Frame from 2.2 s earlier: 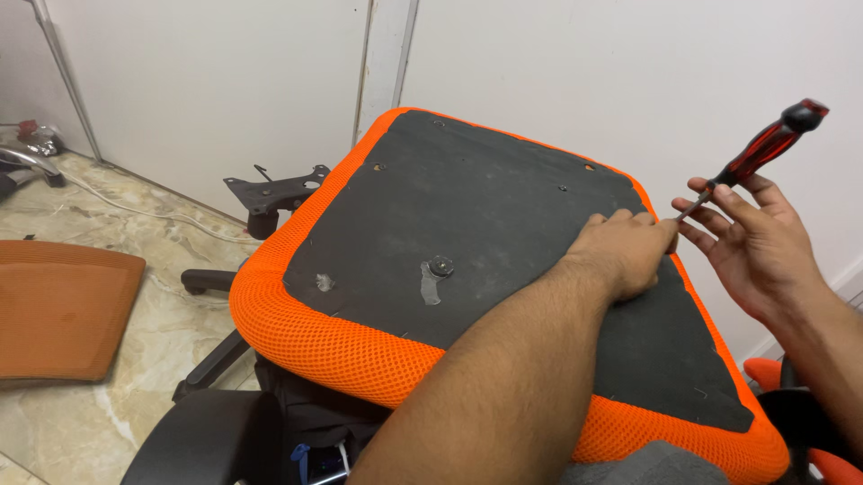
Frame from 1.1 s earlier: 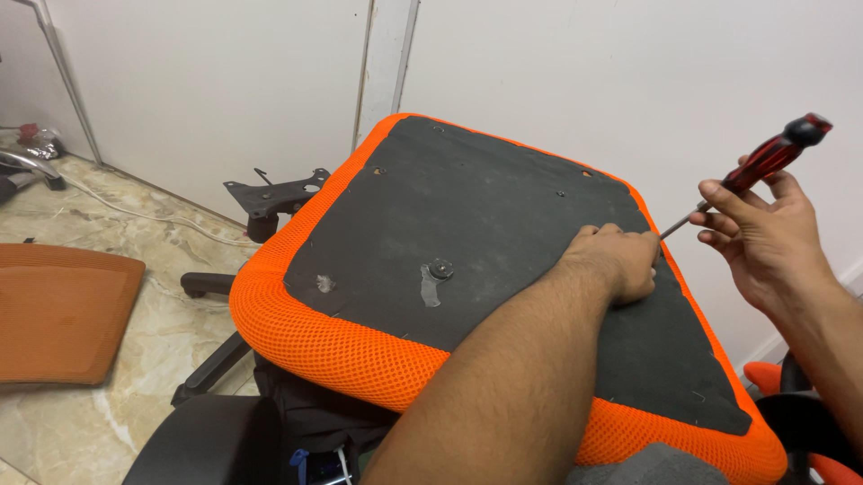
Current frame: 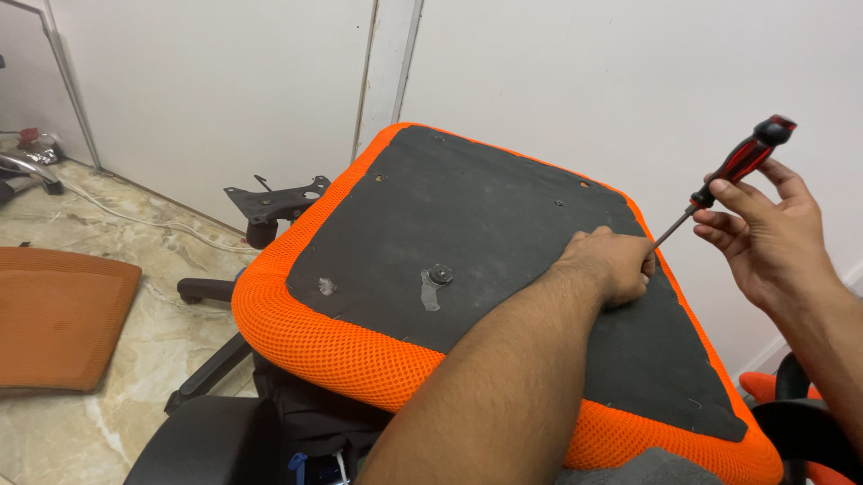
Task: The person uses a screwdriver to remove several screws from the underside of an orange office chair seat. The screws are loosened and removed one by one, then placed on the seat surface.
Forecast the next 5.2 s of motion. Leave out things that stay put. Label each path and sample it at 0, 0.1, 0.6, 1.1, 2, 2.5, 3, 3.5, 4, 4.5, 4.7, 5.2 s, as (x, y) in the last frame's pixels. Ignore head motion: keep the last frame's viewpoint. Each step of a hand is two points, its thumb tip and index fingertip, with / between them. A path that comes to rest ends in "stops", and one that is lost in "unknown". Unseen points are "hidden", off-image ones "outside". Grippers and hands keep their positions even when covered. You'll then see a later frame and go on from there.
red and black screwdriver: (731, 171) (729, 169) (729, 168) (735, 169) (742, 179) (745, 182) (736, 214) (643, 253) (635, 280) (634, 288) stops
left hand: (643, 285)/(648, 277) (641, 284)/(647, 279) (637, 287)/(647, 278) (636, 287)/(646, 278) (633, 283)/(644, 230) (632, 280)/(654, 237) (630, 283)/(643, 238) (628, 268)/(615, 223) (623, 254)/(622, 235) (657, 253)/(626, 236) stops
right hand: (720, 189)/(758, 161) (723, 187)/(753, 158) (727, 181)/(767, 150) (720, 182)/(773, 152) (722, 177)/(760, 155) (727, 175)/(770, 154) (729, 208)/(771, 172) (631, 271)/(646, 225) (649, 262)/(661, 236) (648, 256)/(654, 237) (649, 257)/(656, 237) (646, 255)/(644, 228)

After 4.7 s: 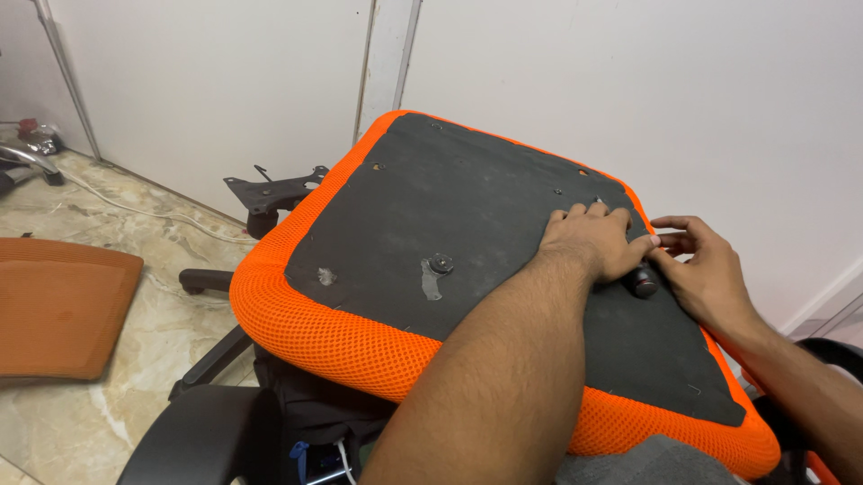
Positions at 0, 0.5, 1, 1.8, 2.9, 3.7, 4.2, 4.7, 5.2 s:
left hand: (656, 243)/(625, 224) (654, 242)/(627, 223) (656, 242)/(627, 222) (684, 248)/(639, 215) (601, 258)/(605, 249) (613, 255)/(596, 236) (611, 249)/(596, 238) (600, 248)/(578, 237) (590, 248)/(573, 245)

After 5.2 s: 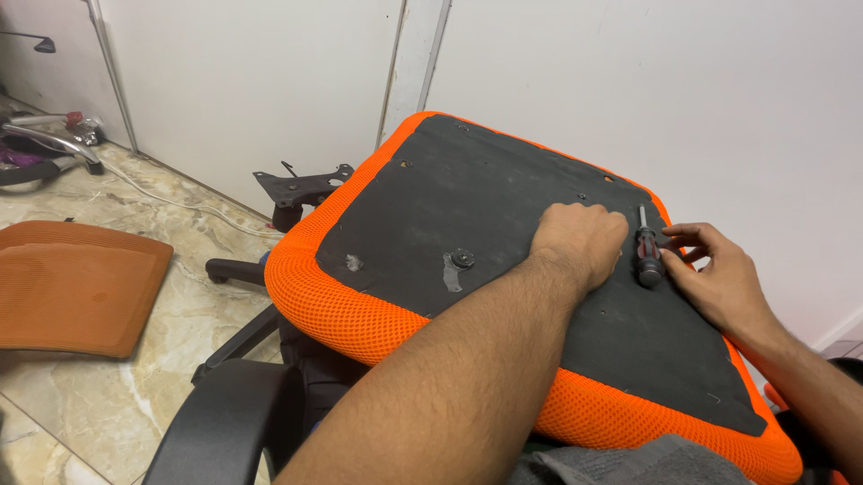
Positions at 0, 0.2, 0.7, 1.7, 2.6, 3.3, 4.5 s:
red and black screwdriver: (646, 251) (646, 251) (646, 251) (646, 251) hidden (644, 227) (581, 208)
left hand: (611, 256)/(594, 253) (610, 254)/(597, 244) (610, 252)/(596, 236) (594, 251)/(595, 245) (666, 244)/(662, 233) (725, 327)/(715, 286) (578, 214)/(563, 218)

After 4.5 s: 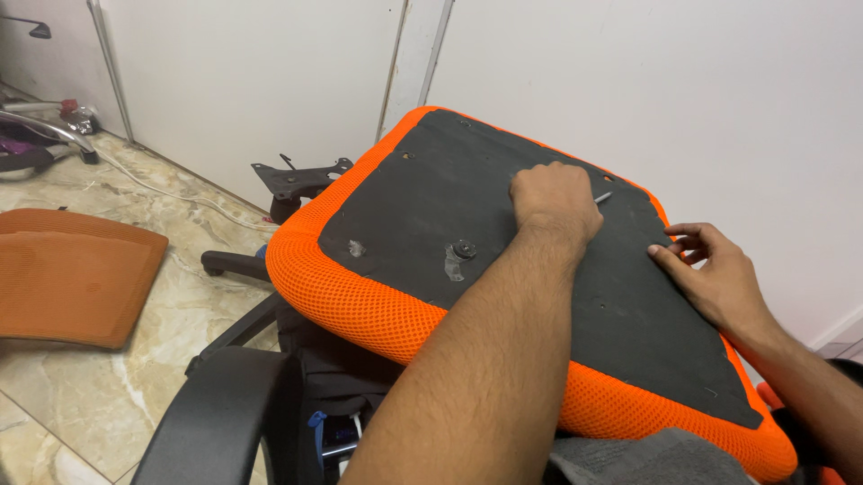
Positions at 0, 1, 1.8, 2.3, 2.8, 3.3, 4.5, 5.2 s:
left hand: (579, 212)/(565, 215) (641, 262)/(644, 246) (684, 275)/(671, 246) (666, 278)/(668, 249) (667, 286)/(681, 235) (668, 280)/(686, 243) (666, 286)/(681, 244) (667, 274)/(682, 245)
right hand: (655, 253)/(669, 236) (665, 255)/(685, 220) (681, 255)/(693, 226) (691, 260)/(690, 229) (696, 264)/(699, 227) (699, 262)/(702, 227) (692, 262)/(692, 236) (684, 262)/(689, 235)

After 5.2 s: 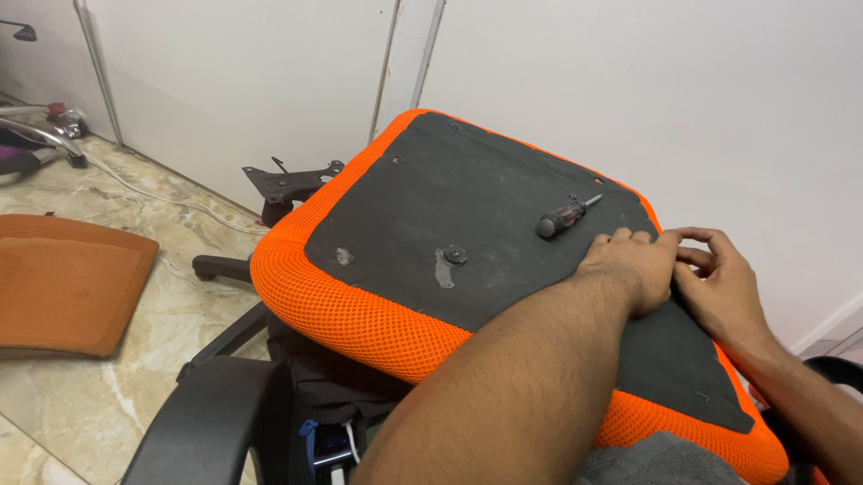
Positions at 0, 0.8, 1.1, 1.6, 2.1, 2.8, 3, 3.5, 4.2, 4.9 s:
left hand: (656, 275)/(671, 246) (654, 275)/(665, 256) (658, 273)/(667, 253) (659, 281)/(671, 247) (659, 288)/(677, 250) (656, 283)/(674, 257) (659, 282)/(671, 251) (651, 267)/(655, 247) (665, 301)/(648, 267) (643, 260)/(637, 237)
right hand: (672, 263)/(677, 236) (676, 264)/(684, 234) (674, 262)/(682, 234) (673, 259)/(684, 229) (674, 258)/(686, 227) (675, 266)/(680, 234) (665, 267)/(669, 231) (662, 254)/(669, 235) (664, 255)/(666, 230) (657, 251)/(670, 223)

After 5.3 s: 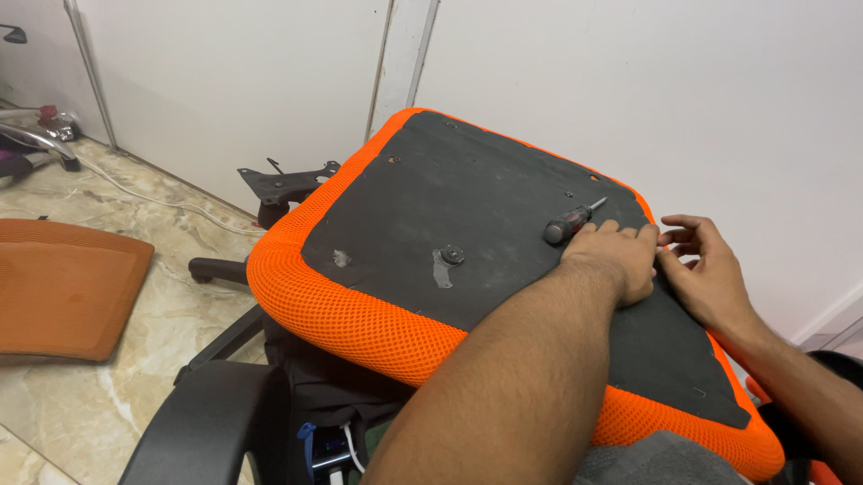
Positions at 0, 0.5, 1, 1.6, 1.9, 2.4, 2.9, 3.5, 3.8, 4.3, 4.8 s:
left hand: (647, 275)/(645, 243) (638, 282)/(648, 245) (634, 281)/(650, 245) (632, 276)/(657, 244) (630, 273)/(657, 243) (633, 278)/(667, 234) (630, 266)/(665, 235) (632, 253)/(638, 230) (606, 248)/(592, 215) (609, 246)/(597, 223) (609, 244)/(586, 236)
right hand: (660, 251)/(667, 221) (654, 251)/(667, 224) (652, 253)/(662, 224) (656, 251)/(661, 223) (656, 247)/(663, 224) (657, 246)/(661, 229) (657, 247)/(662, 231) (655, 246)/(659, 227) (649, 247)/(649, 232) (652, 250)/(653, 231) (655, 249)/(657, 228)

